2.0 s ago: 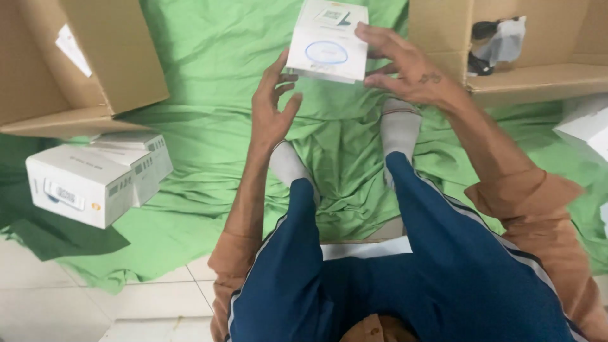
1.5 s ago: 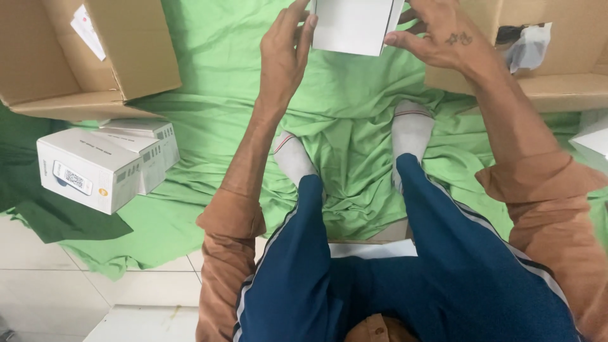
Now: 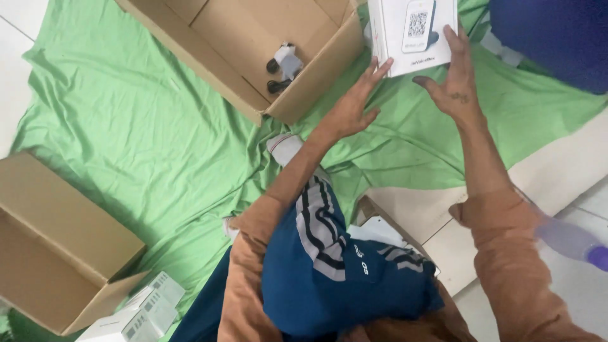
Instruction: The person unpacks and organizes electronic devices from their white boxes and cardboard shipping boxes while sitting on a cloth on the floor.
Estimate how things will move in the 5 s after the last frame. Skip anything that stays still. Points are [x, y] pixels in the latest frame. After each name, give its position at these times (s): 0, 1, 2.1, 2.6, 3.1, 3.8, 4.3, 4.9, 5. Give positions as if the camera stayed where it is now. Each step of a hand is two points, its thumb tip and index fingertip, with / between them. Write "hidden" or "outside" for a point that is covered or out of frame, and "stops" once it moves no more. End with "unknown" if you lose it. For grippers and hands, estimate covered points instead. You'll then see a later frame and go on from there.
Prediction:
white device box with blue circle mark: [415, 33] [439, 7] stops
white device box with QR picture: [114, 331] [114, 331] [114, 331] [114, 331] [114, 331] [111, 321] [174, 196] [200, 183] [202, 187]
left hand: [373, 112]/[383, 58] [319, 130]/[313, 95] outside outside outside [125, 340]/outside [182, 227]/[178, 203] [223, 210]/[231, 196] [231, 214]/[225, 196]
right hand: [412, 82]/[443, 35] [423, 76]/[414, 86] unknown

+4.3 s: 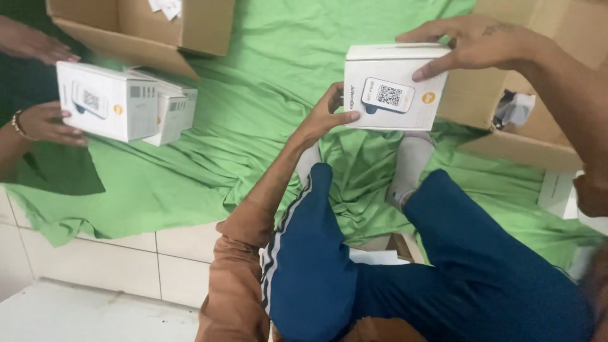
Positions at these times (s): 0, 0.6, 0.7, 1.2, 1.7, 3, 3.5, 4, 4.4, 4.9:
white device box with QR picture: [394, 87] [376, 93] [380, 100] [391, 80] [383, 76] [395, 87] [397, 84] [379, 93] [380, 91] [376, 78]
power adapter in white wrap: hidden hidden hidden hidden [385, 75] [462, 72] [423, 106] [410, 102] [405, 92] [429, 112]
coiled black cable: hidden hidden hidden hidden hidden [543, 71] [533, 111] stops
left hand: [357, 113]/[353, 87] [375, 135]/[374, 128] [388, 148]/[387, 127] [390, 64]/[412, 39] [360, 99]/[372, 85] [381, 82]/[399, 57] [386, 85]/[393, 68] [359, 101]/[360, 81] [372, 93]/[380, 72] [373, 103]/[393, 80]
right hand: [412, 80]/[404, 35] [399, 78]/[405, 50] [409, 67]/[400, 54] [454, 65]/[466, 58] [397, 67]/[399, 62] [440, 73]/[458, 59] [422, 114]/[425, 84] [406, 112]/[407, 95] [412, 99]/[419, 75] [424, 121]/[430, 98]

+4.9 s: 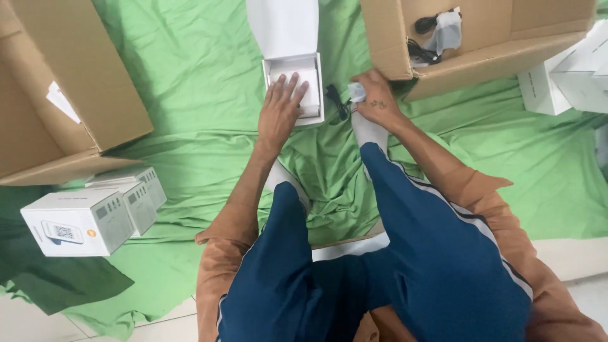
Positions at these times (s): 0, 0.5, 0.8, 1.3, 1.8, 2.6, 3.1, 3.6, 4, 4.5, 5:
white device box with QR picture: [293, 85] [290, 90] [294, 86] [304, 85] [304, 85] [304, 85] [304, 85] [288, 108] stops
power adapter in white wrap: [356, 92] [324, 108] [348, 109] [432, 83] [417, 99] [458, 11] [437, 45] stops
coiled black cable: [336, 101] [351, 106] [358, 108] [452, 105] [425, 90] [436, 15] [416, 54] stops
left hand: [300, 110]/[304, 82] [299, 117]/[302, 88] [324, 112]/[329, 74] [414, 79]/[420, 59] [406, 88]/[396, 75] [432, 51]/[434, 40] [251, 92]/[247, 79] [253, 81]/[250, 84] [285, 124]/[277, 108] [275, 121]/[258, 97] [273, 125]/[256, 98]
right hand: [358, 102]/[351, 80] [332, 114]/[331, 95] [346, 117]/[351, 94] [411, 90]/[424, 66] [393, 108]/[399, 94] [438, 38]/[436, 28] [329, 64]/[335, 46] unknown

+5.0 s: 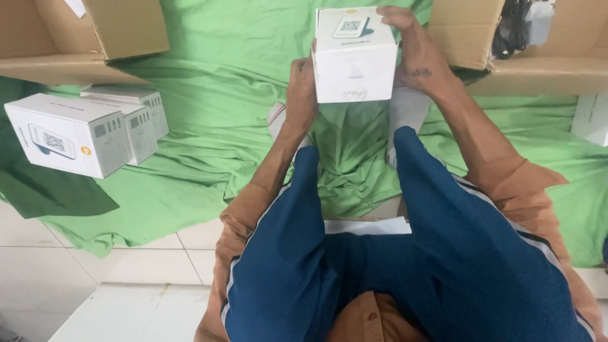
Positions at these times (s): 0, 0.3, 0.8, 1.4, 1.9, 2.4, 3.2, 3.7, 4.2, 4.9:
white device box with QR picture: [354, 55] [358, 53] [351, 59] [360, 57] [368, 67] [372, 65] [357, 68] [356, 34] [354, 33] [347, 46]
left hand: [322, 76]/[315, 38] [317, 75]/[315, 38] [319, 73]/[315, 41] [312, 64]/[320, 35] [321, 90]/[322, 57] [325, 86]/[328, 59] [334, 100]/[322, 66] [321, 32]/[309, 9] [317, 24]/[309, 5] [319, 58]/[307, 14]
right hand: [378, 73]/[388, 18] [379, 69]/[391, 20] [390, 63]/[389, 32] [382, 68]/[391, 28] [385, 68]/[396, 37] [388, 62]/[399, 34] [376, 113]/[368, 62] [395, 40]/[403, 16] [391, 34]/[410, 19] [358, 76]/[377, 13]

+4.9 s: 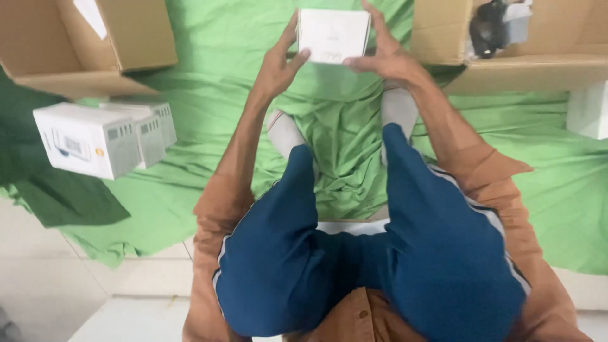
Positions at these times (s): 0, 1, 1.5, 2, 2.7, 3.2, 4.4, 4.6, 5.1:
white device box with QR picture: [333, 36] outside hidden hidden hidden hidden hidden hidden hidden
white device box with QR picture: [85, 140] [85, 140] [85, 140] [98, 115] [264, 45] [351, 16] [355, 10] [350, 5] [344, 10]
left hand: [309, 51]/[294, 10] [585, 91]/outside [128, 79]/[118, 75] [79, 128]/[38, 128] [224, 79]/[215, 62] [322, 58]/[330, 64] [365, 71]/[353, 26] [359, 60]/[352, 25] [320, 25]/outside
right hand: [347, 65]/[363, 3] outside [318, 71]/[332, 3] [115, 119]/[124, 87] [253, 34]/outside [364, 49]/outside outside outside [361, 21]/outside

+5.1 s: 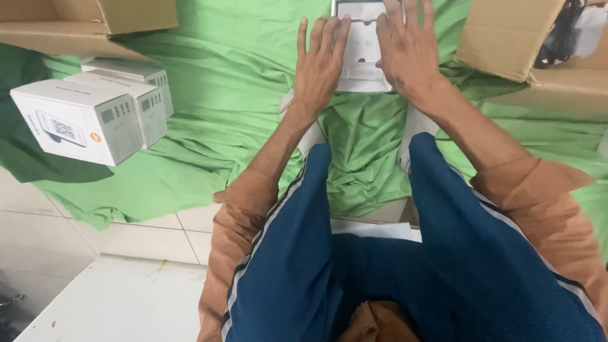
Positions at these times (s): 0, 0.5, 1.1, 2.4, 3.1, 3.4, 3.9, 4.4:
white device box with QR picture: [363, 48] [372, 54] [375, 52] [408, 72] [377, 34] stops
left hand: [335, 57]/[344, 20] [355, 63]/[354, 51] [351, 47]/[354, 40] unknown
right hand: [379, 65]/[387, 19] [374, 49]/[374, 43] [372, 57]/[367, 36] [464, 102]/[486, 77] [390, 39]/outside [394, 23]/outside [395, 11]/[404, 11] [391, 37]/[402, 35]

